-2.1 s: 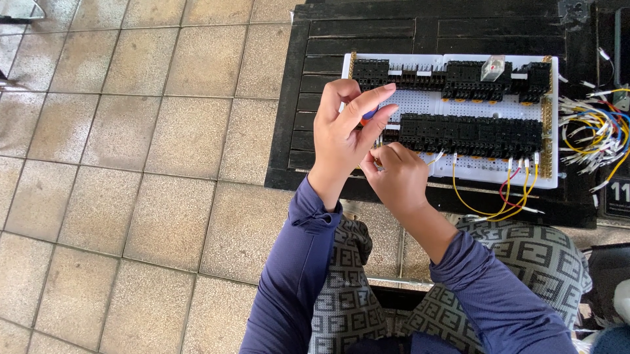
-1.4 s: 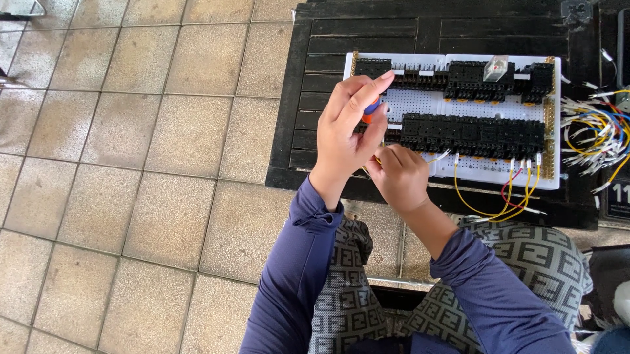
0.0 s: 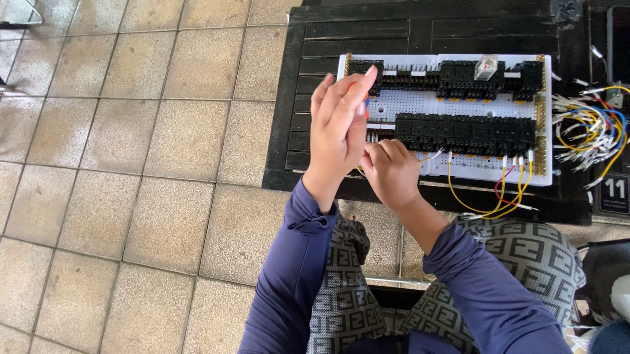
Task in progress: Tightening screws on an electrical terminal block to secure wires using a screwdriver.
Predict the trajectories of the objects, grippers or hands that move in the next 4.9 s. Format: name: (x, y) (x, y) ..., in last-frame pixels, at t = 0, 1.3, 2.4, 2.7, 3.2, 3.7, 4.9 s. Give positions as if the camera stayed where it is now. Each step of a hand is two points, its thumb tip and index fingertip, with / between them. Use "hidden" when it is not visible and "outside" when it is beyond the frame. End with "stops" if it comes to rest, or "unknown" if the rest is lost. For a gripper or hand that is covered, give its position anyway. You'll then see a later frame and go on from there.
blue and orange screwdriver: (365, 105) (369, 107) (371, 104) (370, 106) (368, 103) (365, 98) (407, 126)
short yellow wire with white ends: (361, 171) (362, 170) (361, 170) (361, 171) (361, 169) (376, 157) (419, 161)
left hand: (362, 104)/(371, 75) (384, 106)/(381, 79) (387, 108)/(379, 77) (384, 112)/(376, 81) (383, 105)/(373, 73) (362, 95)/(368, 62) (398, 131)/(401, 100)
right hand: (372, 147)/(372, 154) (369, 147)/(372, 151) (368, 147)/(371, 150) (367, 148)/(371, 151) (368, 147)/(371, 151) (392, 160)/(394, 169) (426, 150)/(434, 144)

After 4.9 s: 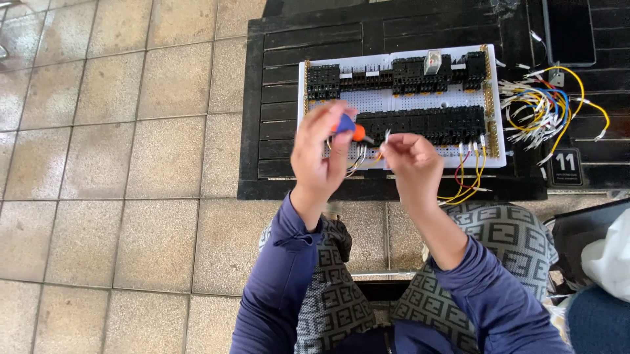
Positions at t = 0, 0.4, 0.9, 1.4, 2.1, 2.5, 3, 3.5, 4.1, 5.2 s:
blue and orange screwdriver: (350, 129) (367, 123) (368, 123) (369, 124) (367, 125) (370, 126) (376, 121) (384, 110) (376, 125) (385, 115)
short yellow wire with white ends: (379, 158) (365, 176) (365, 173) (365, 173) (364, 172) (364, 171) (363, 171) (362, 171) hidden hidden
left hand: (344, 134)/(341, 106) (370, 128)/(370, 104) (370, 128)/(371, 104) (372, 130)/(373, 106) (374, 132)/(374, 109) (379, 131)/(378, 108) (382, 119)/(384, 91) (386, 114)/(395, 92) (391, 119)/(394, 91) (393, 124)/(393, 91)
right hand: (384, 147)/(391, 141) (377, 158)/(378, 153) (375, 156)/(377, 152) (375, 156)/(376, 152) (374, 153)/(372, 150) (375, 151)/(383, 147) (375, 152)/(383, 148) (376, 152)/(382, 150) (374, 150)/(383, 150) (379, 154)/(382, 149)

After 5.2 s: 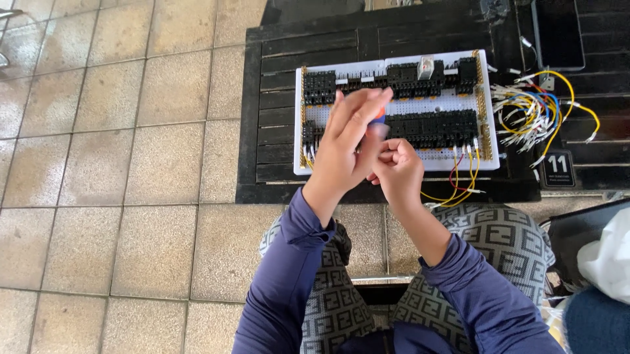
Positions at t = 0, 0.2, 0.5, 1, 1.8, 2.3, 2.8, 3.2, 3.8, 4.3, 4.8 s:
blue and orange screwdriver: (379, 117) (379, 115) (382, 108) (333, 115) (320, 113) (291, 113) (288, 118) (309, 120) (325, 114) (327, 112) (331, 99)
short black wire with white ends: hidden hidden hidden hidden hidden hidden (543, 87) (371, 157) (341, 147) (340, 147) hidden
left hand: (387, 126)/(386, 94) (381, 119)/(387, 93) (396, 124)/(402, 96) (326, 115)/(312, 86) (305, 109)/(284, 81) (275, 111)/(250, 88) (277, 117)/(258, 94) (300, 116)/(282, 89) (326, 116)/(320, 91) (326, 116)/(327, 88) (332, 102)/(329, 69)
right hand: (375, 156)/(379, 151) (371, 152)/(378, 150) (373, 156)/(377, 150) (344, 172)/(346, 163) (357, 171)/(354, 174) (505, 120)/(512, 115) (547, 97)/(541, 100) (372, 150)/(373, 157) (348, 152)/(348, 154) (348, 152)/(347, 153) (348, 148)/(351, 160)

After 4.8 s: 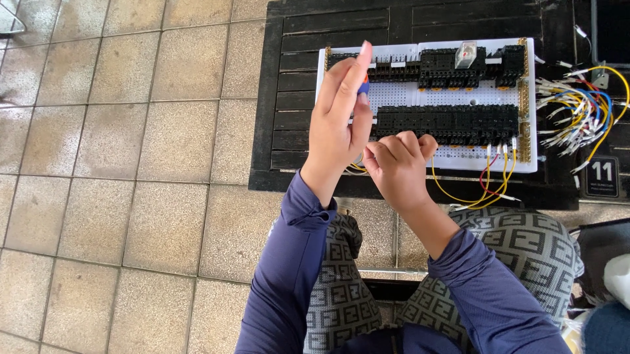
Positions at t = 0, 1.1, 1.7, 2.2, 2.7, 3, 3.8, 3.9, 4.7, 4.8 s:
blue and orange screwdriver: (364, 88) (365, 97) (368, 96) (363, 94) (364, 92) (370, 102) (373, 112) (384, 116) (375, 114) (380, 113)
short black wire with white ends: hidden hidden hidden (365, 147) (366, 141) (376, 142) (396, 145) (393, 146) stops
left hand: (364, 92)/(366, 53) (382, 93)/(372, 60) (369, 95)/(371, 62) (378, 90)/(374, 62) (365, 91)/(372, 59) (387, 99)/(388, 69) (373, 113)/(377, 87) (385, 118)/(390, 95) (376, 117)/(377, 90) (382, 116)/(384, 89)
right hand: (372, 142)/(375, 155) (374, 135)/(377, 149) (374, 135)/(376, 149) (376, 135)/(375, 149) (375, 136)/(376, 150) (376, 140)/(375, 144) (399, 145)/(405, 148) (395, 144)/(401, 146) (390, 145)/(392, 146) (390, 144)/(393, 144)

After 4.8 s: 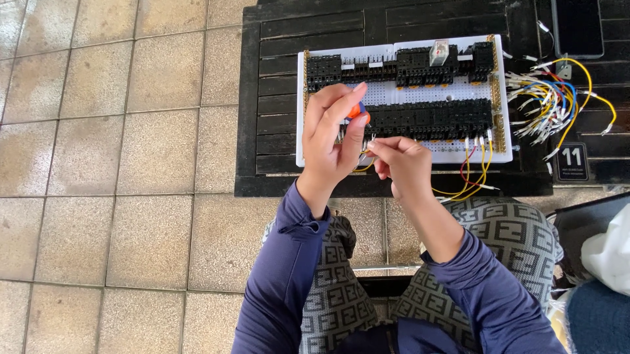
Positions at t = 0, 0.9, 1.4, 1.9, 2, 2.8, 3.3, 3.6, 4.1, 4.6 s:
blue and orange screwdriver: (358, 112) (370, 114) (371, 113) (369, 112) (368, 112) (391, 104) (387, 116) (383, 119) (384, 82) (381, 88)
left hand: (361, 115)/(361, 88) (373, 118)/(378, 91) (375, 117)/(378, 90) (373, 117)/(375, 90) (372, 118)/(374, 91) (391, 110)/(404, 80) (401, 116)/(405, 91) (386, 115)/(398, 97) (387, 84)/(393, 55) (383, 84)/(392, 49)

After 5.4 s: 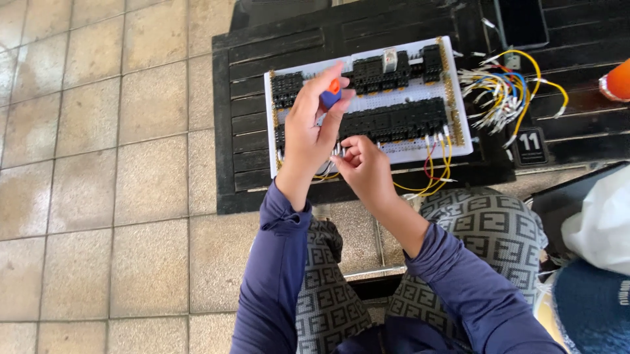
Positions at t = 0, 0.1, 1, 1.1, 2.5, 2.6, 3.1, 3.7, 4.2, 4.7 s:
blue and orange screwdriver: (330, 96) (333, 97) (278, 121) (273, 122) (282, 112) (283, 112) (293, 114) (291, 113) (290, 111) (297, 118)
thin dark wire with white ends: hidden hidden (507, 45) (516, 36) (322, 156) stops
left hand: (344, 100)/(341, 70) (345, 102)/(342, 72) (280, 115)/(254, 95) (273, 116)/(247, 98) (294, 113)/(280, 88) (294, 114)/(280, 89) (307, 111)/(302, 99) (305, 111)/(288, 79) (299, 110)/(289, 82) (317, 109)/(298, 90)
right hand: (333, 163)/(344, 148) (334, 166)/(344, 148) (516, 54)/(519, 55) (526, 50)/(530, 47) (329, 158)/(330, 163) (329, 157)/(331, 163) (329, 155)/(335, 173) (325, 158)/(331, 173) stops

